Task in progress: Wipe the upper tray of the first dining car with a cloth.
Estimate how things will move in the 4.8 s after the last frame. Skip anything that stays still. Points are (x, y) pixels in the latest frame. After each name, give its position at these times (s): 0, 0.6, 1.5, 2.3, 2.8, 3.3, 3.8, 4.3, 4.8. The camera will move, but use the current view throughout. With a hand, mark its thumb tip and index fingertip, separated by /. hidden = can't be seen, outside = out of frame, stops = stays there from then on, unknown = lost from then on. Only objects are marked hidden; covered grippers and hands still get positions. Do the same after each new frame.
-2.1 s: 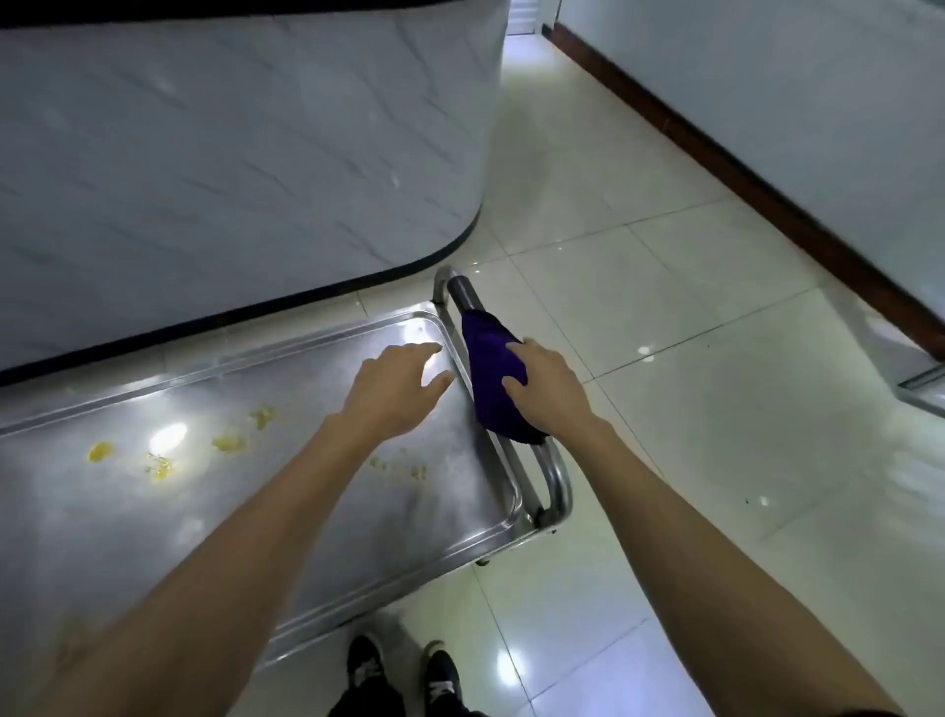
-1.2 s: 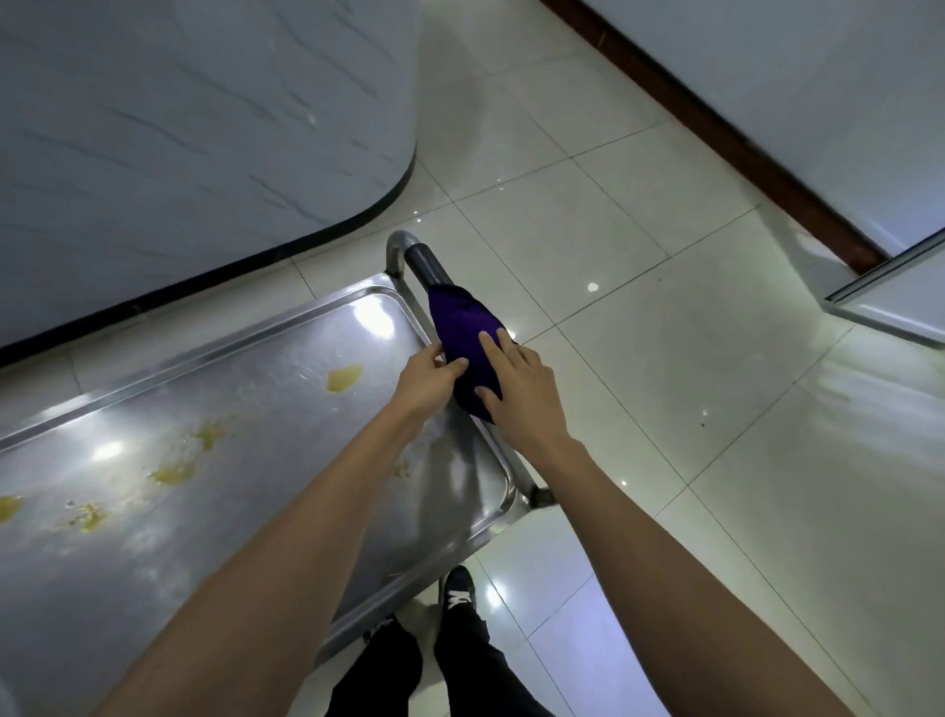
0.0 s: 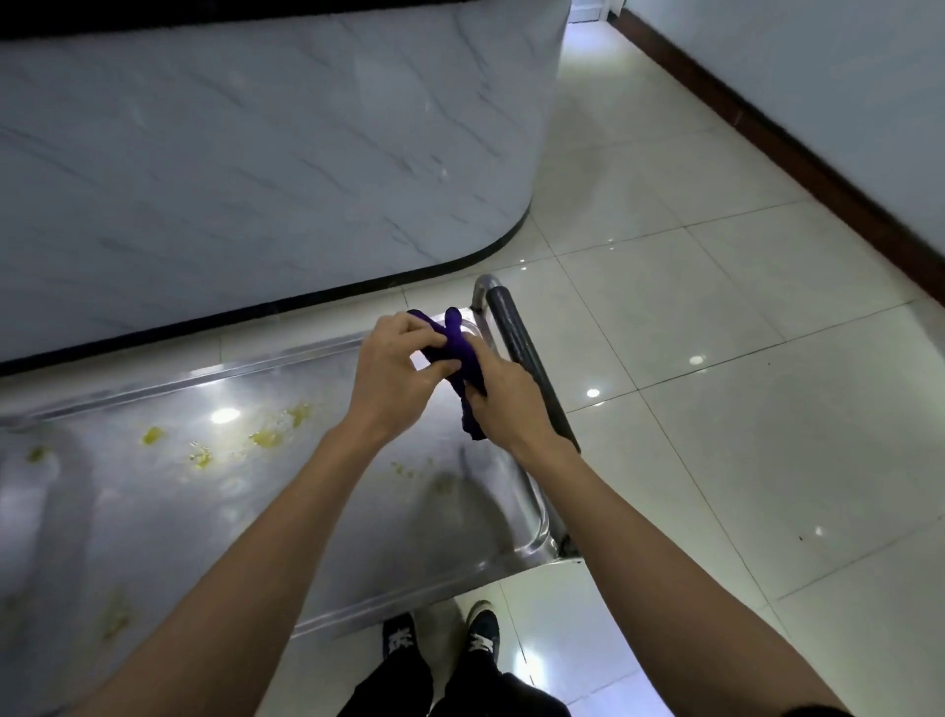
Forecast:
purple cloth: (459, 359) (415, 391) (403, 330) (415, 363) (383, 353) (373, 371) (370, 367) (466, 351) (431, 359)
left hand: (453, 364)/(445, 341) (384, 412)/(375, 389) (361, 376)/(356, 359) (349, 388)/(344, 374) (342, 393)/(341, 382) (338, 401)/(338, 384) (337, 400)/(337, 377) (349, 396)/(344, 376) (329, 391)/(331, 378)
right hand: (464, 377)/(463, 332) (432, 398)/(417, 369) (429, 337)/(411, 319) (404, 384)/(404, 357) (374, 369)/(386, 346) (369, 371)/(379, 348) (355, 386)/(351, 354) (454, 355)/(458, 329) (416, 365)/(420, 337)

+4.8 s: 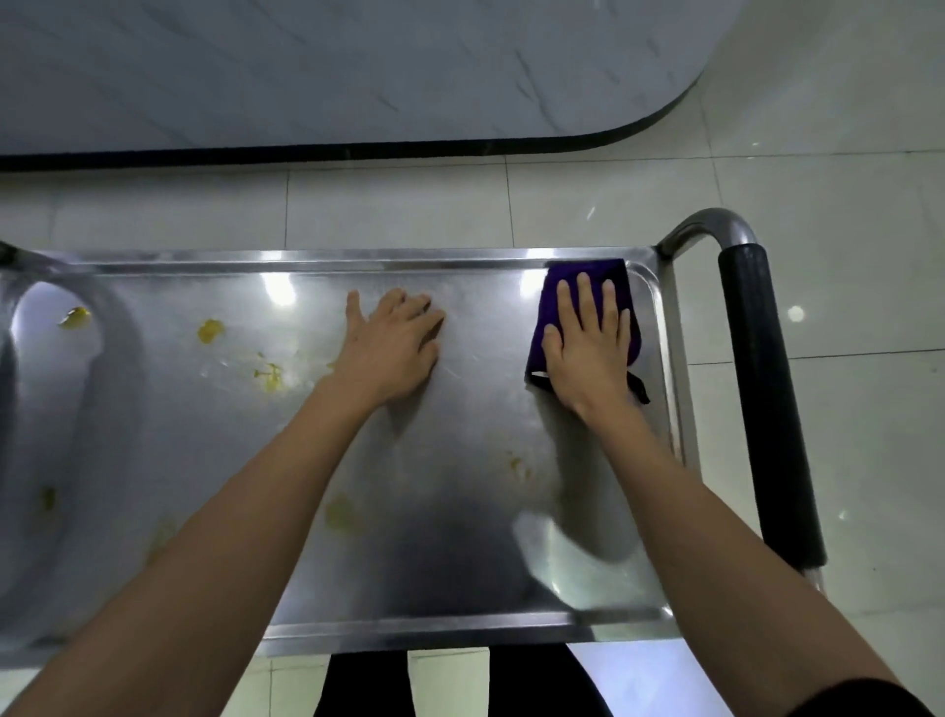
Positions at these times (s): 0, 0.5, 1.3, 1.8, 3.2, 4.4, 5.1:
purple cloth: (582, 322) (415, 314) (562, 347) (614, 355) (399, 388) (525, 428) (372, 447)
left hand: (434, 336)/(437, 314) (316, 337)/(323, 303) (356, 336)/(345, 311) (453, 391)/(450, 357) (317, 450)/(327, 411) (413, 461)/(422, 425) (302, 513)/(320, 458)
right hand: (557, 325)/(571, 282) (385, 325)/(399, 279) (530, 353)/(551, 306) (580, 361)/(599, 316) (369, 405)/(384, 355) (494, 437)/(513, 390) (337, 471)/(351, 418)

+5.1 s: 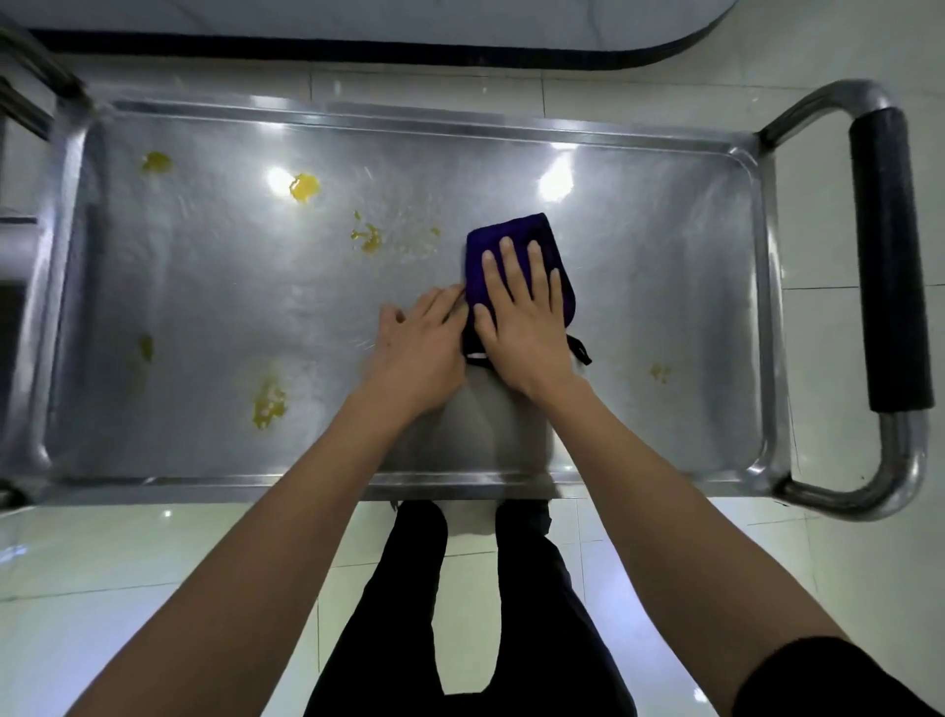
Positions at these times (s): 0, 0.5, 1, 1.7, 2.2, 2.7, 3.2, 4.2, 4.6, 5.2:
purple cloth: (517, 284) (671, 322) (758, 353) (550, 363) (487, 360) (702, 388) (750, 403) (592, 438) (692, 444) (595, 389)
left hand: (453, 343)/(465, 294) (571, 368)/(562, 339) (593, 385)/(583, 356) (434, 412)/(431, 383) (425, 412)/(425, 386) (582, 422)/(576, 396) (586, 422)/(586, 397) (469, 469)/(464, 445) (488, 469)/(473, 451) (481, 462)/(469, 436)
right hand: (483, 306)/(493, 257) (646, 330)/(657, 285) (734, 358)/(745, 316) (517, 377)/(529, 329) (465, 381)/(470, 333) (684, 393)/(696, 350) (725, 411)/(742, 369) (569, 455)/(583, 405) (667, 453)/(686, 410) (565, 403)/(590, 355)

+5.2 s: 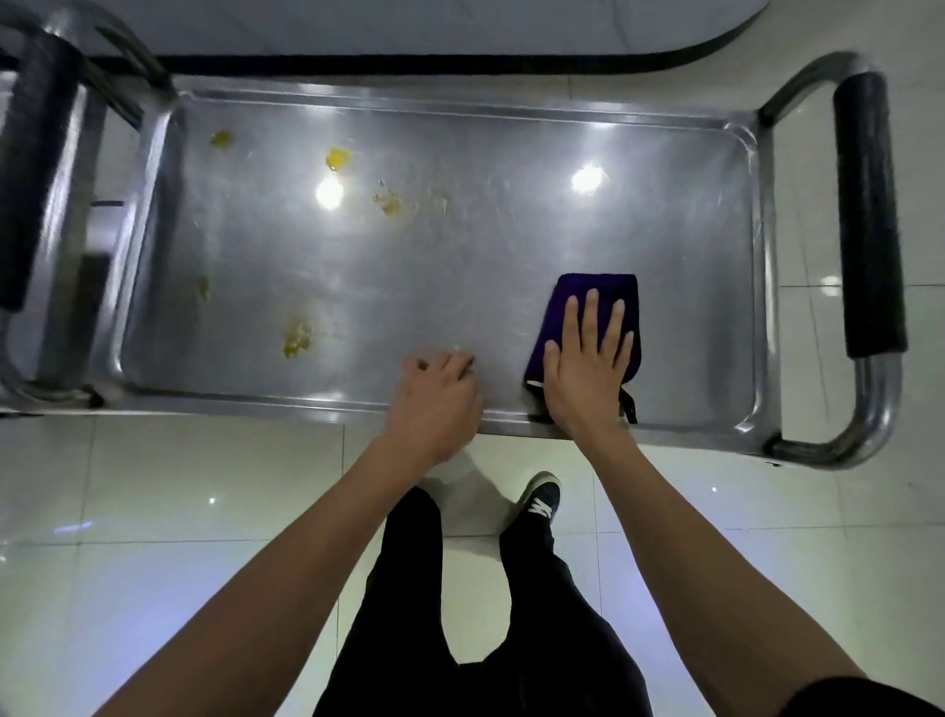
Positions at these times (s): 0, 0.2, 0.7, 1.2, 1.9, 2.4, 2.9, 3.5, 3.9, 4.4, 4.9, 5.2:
purple cloth: (585, 333) (546, 301) (501, 214) (496, 152) (334, 133) (213, 126) (334, 140) (529, 169) (451, 187) (278, 194) (248, 198) (331, 210)
left hand: (475, 390)/(467, 371) (462, 394)/(467, 379) (364, 240)/(365, 223) (299, 191)/(298, 177) (213, 191)/(214, 171) (167, 199)/(163, 171) (271, 195)/(269, 182) (385, 215)/(387, 200) (365, 222)/(372, 192) (201, 251)/(201, 235) (202, 262)/(185, 249) (257, 260)/(227, 248)
right hand: (556, 344)/(582, 301) (520, 310)/(544, 267) (475, 226)/(491, 183) (470, 156)/(488, 117) (308, 159)/(317, 112) (192, 148)/(189, 105) (319, 162)/(321, 115) (509, 184)/(523, 143) (424, 207)/(437, 162) (254, 217)/(254, 173) (229, 220)/(227, 177) (312, 228)/(313, 184)

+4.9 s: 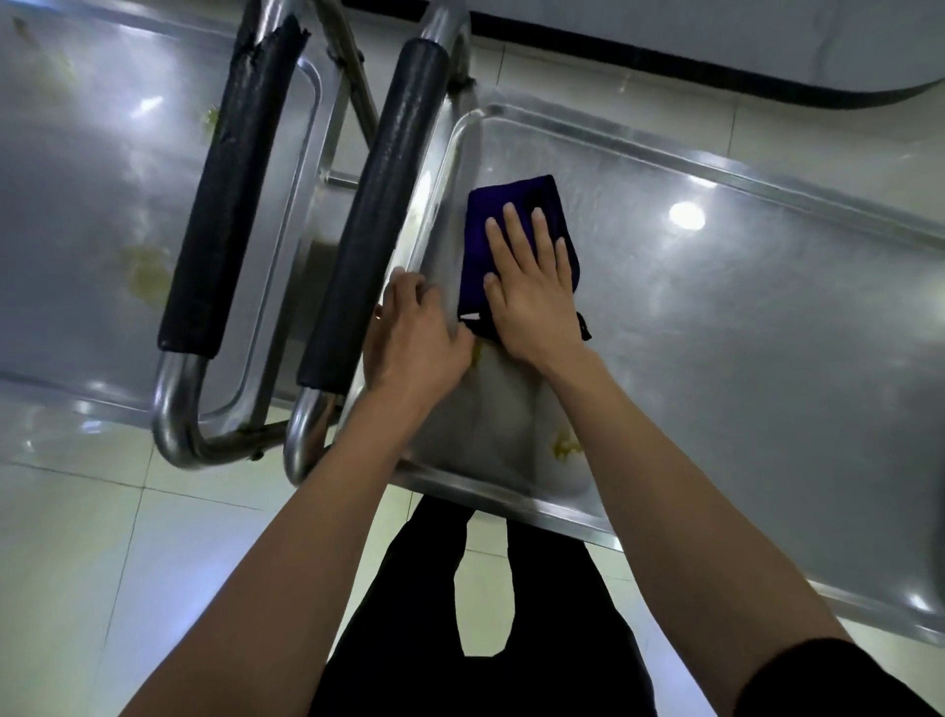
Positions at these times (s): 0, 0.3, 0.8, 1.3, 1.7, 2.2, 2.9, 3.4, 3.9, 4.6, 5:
purple cloth: (518, 254) (610, 288) (818, 373) (750, 376) (609, 349) (453, 312) (642, 379) (828, 457) (713, 448) (494, 372) (443, 368)
left hand: (458, 322)/(429, 296) (522, 335)/(477, 303) (642, 366)/(602, 333) (597, 370)/(597, 327) (491, 394)/(501, 356) (396, 410)/(398, 362) (541, 415)/(522, 379) (666, 428)/(631, 402) (614, 427)/(618, 393) (419, 472)/(421, 452) (410, 494)/(411, 470)
right hand: (492, 276)/(497, 222) (584, 305)/(595, 251) (794, 385)/(820, 336) (713, 393)/(738, 344) (577, 372)/(592, 317) (432, 345)/(425, 291) (622, 404)/(626, 348) (802, 472)/(822, 422) (681, 469)/(695, 417) (465, 404)/(462, 350) (432, 406)/(415, 354)

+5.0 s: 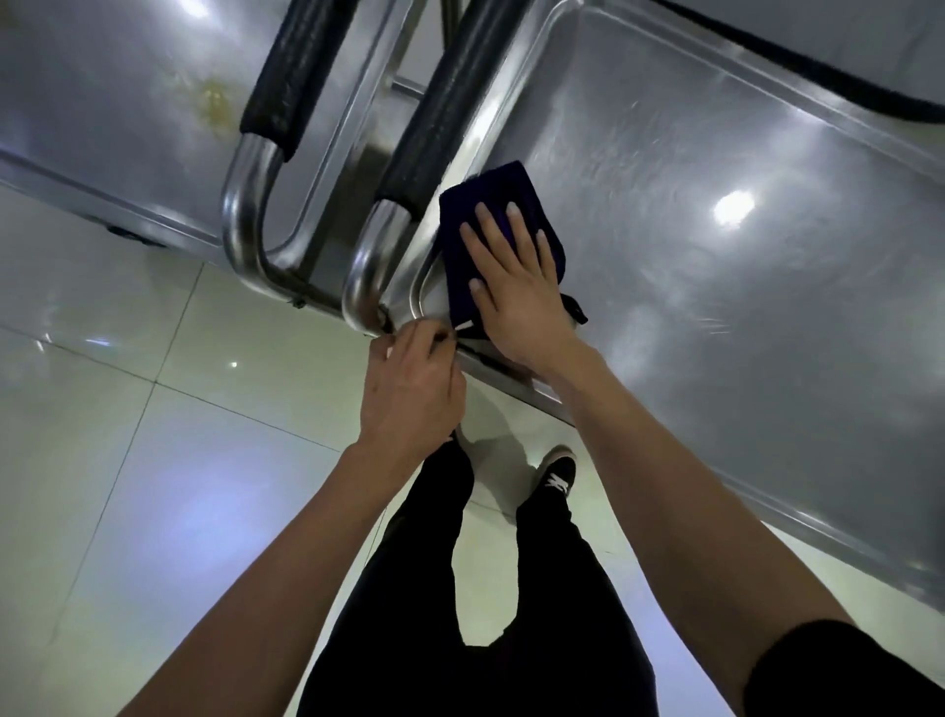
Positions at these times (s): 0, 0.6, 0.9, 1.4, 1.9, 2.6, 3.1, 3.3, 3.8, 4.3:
purple cloth: (498, 245) (637, 358) (624, 352) (488, 300) (483, 290) (579, 131) (619, 42) (568, 109) (452, 249) (532, 176)
left hand: (445, 363)/(447, 345) (580, 430)/(570, 415) (529, 413)/(513, 392) (490, 400)/(479, 377) (490, 367)/(491, 373) (562, 305)/(523, 291) (584, 313)/(524, 289) (579, 311)/(520, 286) (560, 327)/(507, 313) (571, 321)/(514, 284)
right hand: (480, 281)/(471, 228) (638, 404)/(617, 356) (613, 390)/(588, 344) (493, 335)/(453, 309) (495, 324)/(453, 299) (581, 147)/(546, 117) (607, 61)/(574, 26) (558, 137)/(522, 102) (465, 275)/(420, 279) (537, 199)/(494, 179)

